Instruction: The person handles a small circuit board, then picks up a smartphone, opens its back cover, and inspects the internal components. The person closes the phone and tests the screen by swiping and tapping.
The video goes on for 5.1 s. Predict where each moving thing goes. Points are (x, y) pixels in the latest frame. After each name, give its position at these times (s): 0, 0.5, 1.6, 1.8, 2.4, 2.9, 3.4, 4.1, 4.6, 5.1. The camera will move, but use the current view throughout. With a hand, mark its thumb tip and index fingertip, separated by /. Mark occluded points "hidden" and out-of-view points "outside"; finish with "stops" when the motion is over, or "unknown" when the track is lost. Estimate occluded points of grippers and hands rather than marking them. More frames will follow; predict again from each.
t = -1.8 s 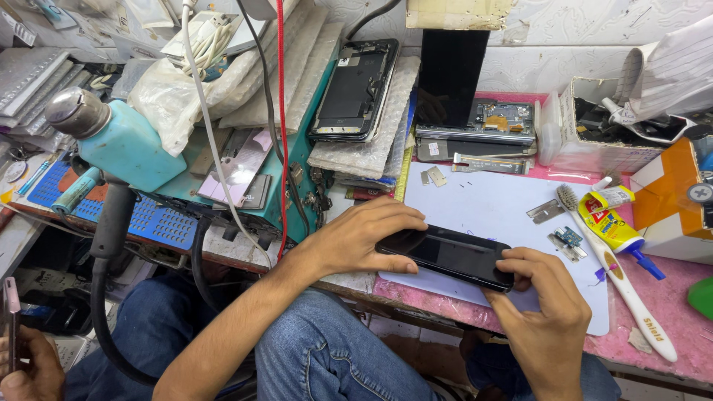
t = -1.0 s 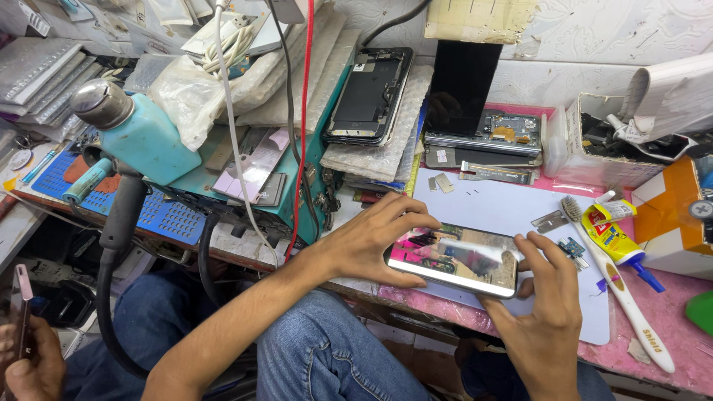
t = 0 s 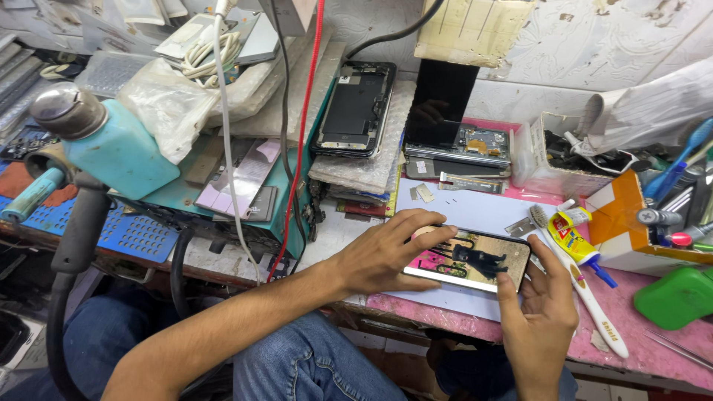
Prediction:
black smartphone: (468, 260) (465, 261) (464, 261) (463, 262) (462, 266) (463, 258) (477, 250) (477, 248) (483, 232) (490, 226)
left hand: (435, 289)/(452, 231) (432, 288)/(449, 234) (431, 291)/(447, 238) (432, 293)/(446, 237) (433, 299)/(449, 253) (446, 301)/(435, 204) (496, 242)/(512, 166) (465, 195)/(489, 168) (442, 188)/(487, 197) (488, 219)/(471, 177)
right hand: (508, 275)/(536, 239) (496, 276)/(527, 242) (503, 273)/(533, 243) (505, 273)/(534, 244) (476, 286)/(526, 239) (469, 307)/(519, 242) (458, 323)/(490, 253) (474, 318)/(490, 271) (483, 299)/(514, 258) (478, 287)/(512, 252)

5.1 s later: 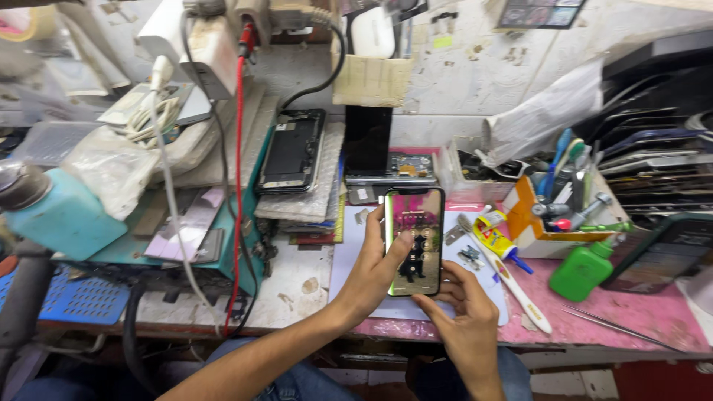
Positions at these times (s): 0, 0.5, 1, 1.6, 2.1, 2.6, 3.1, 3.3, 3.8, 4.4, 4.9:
black smartphone: (414, 242) (423, 239) (414, 251) (414, 264) (418, 258) (417, 253) (415, 255) (416, 259) (413, 257) (427, 252) (430, 253)
left hand: (405, 236)/(393, 202) (423, 276)/(399, 197) (431, 272)/(409, 208) (421, 269)/(424, 222) (408, 253)/(425, 232) (385, 233)/(430, 247) (389, 237)/(428, 244) (413, 259)/(417, 223) (419, 263)/(406, 215) (397, 251)/(397, 208) (400, 253)/(401, 208)
right hand: (416, 297)/(438, 261) (425, 293)/(448, 257) (421, 308)/(445, 271) (412, 327)/(417, 293) (418, 318)/(438, 279) (424, 312)/(450, 270) (420, 312)/(444, 271) (412, 322)/(429, 280) (421, 314)/(443, 276) (444, 297)/(455, 267) (443, 297)/(456, 267)

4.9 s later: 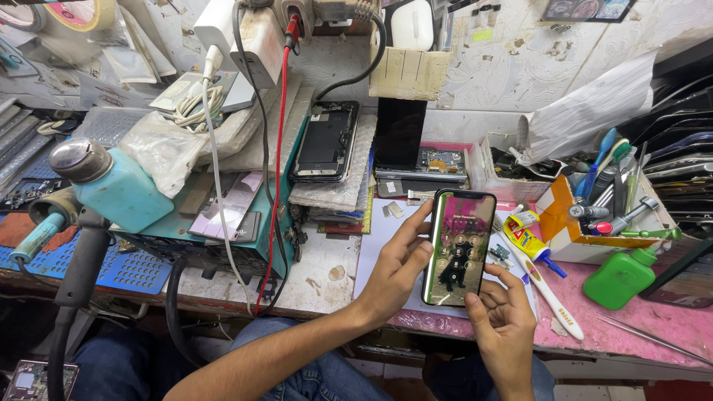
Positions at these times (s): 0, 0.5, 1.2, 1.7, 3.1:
black smartphone: (459, 248) (461, 249) (459, 249) (461, 249) (418, 249)
left hand: (430, 246)/(432, 202) (432, 247)/(435, 203) (431, 246)/(432, 203) (428, 243)/(433, 204) (382, 201)/(442, 217)
right hand: (469, 294)/(484, 265) (466, 295)/(485, 266) (470, 295)/(483, 266) (467, 295)/(485, 264) (432, 297)/(445, 261)

